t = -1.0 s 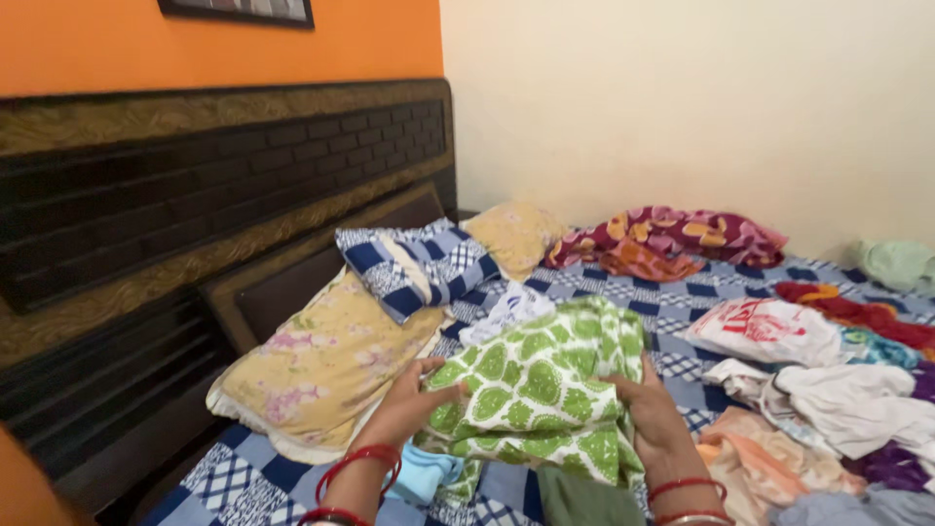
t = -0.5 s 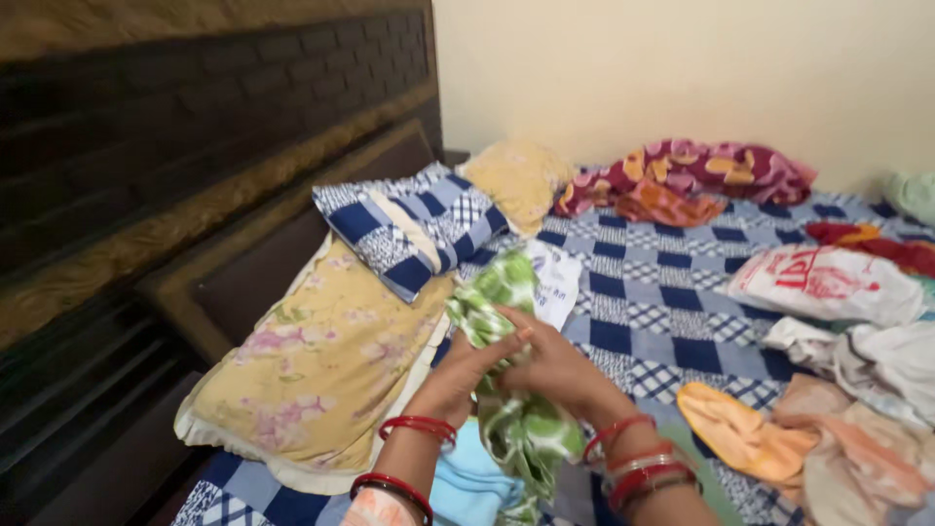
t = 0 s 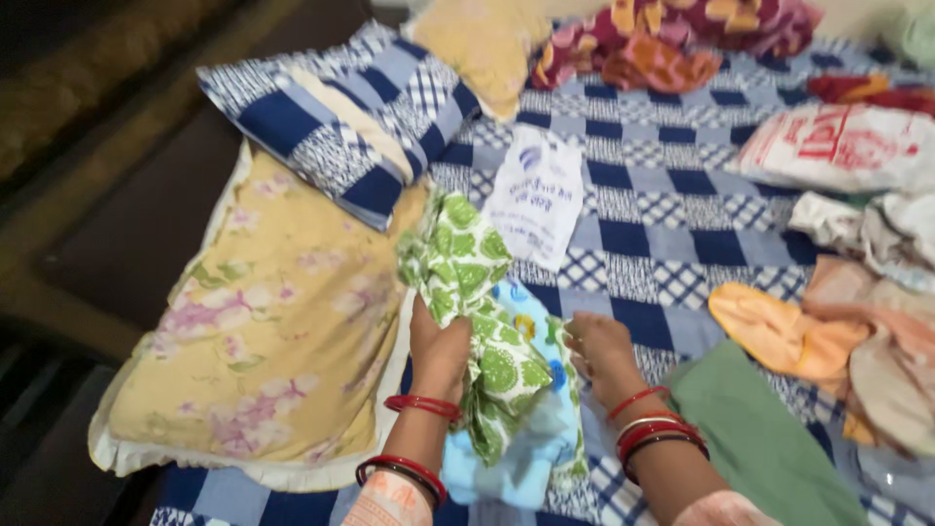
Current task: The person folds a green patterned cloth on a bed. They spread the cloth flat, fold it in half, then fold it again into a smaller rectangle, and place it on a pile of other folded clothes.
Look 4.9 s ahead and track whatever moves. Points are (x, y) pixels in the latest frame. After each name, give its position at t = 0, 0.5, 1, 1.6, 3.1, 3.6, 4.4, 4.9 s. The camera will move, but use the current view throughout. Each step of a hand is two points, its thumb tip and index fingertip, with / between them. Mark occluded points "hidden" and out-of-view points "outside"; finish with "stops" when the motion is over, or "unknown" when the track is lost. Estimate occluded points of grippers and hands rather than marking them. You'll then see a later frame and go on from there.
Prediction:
green and white patterned cloth: (475, 319) (452, 348) (433, 322) (460, 313) (509, 360) (518, 396) (513, 382) (512, 376)
light blue cartoon-print cloth: (526, 409) (524, 413) (532, 392) (677, 255) (656, 262) stops
left hand: (466, 321)/(444, 277) (442, 337)/(430, 296) (412, 313)/(409, 267) (440, 298)/(433, 254) (451, 357)/(438, 331) (466, 362)/(451, 366) (507, 342)/(491, 302) (504, 357)/(484, 322)
right hand: (569, 317)/(565, 321) (533, 420)/(536, 422) (555, 369)/(557, 360) (727, 228)/(729, 220) (575, 347)/(564, 336) (576, 343)/(565, 358) (522, 332)/(517, 307) (513, 358)/(505, 333)

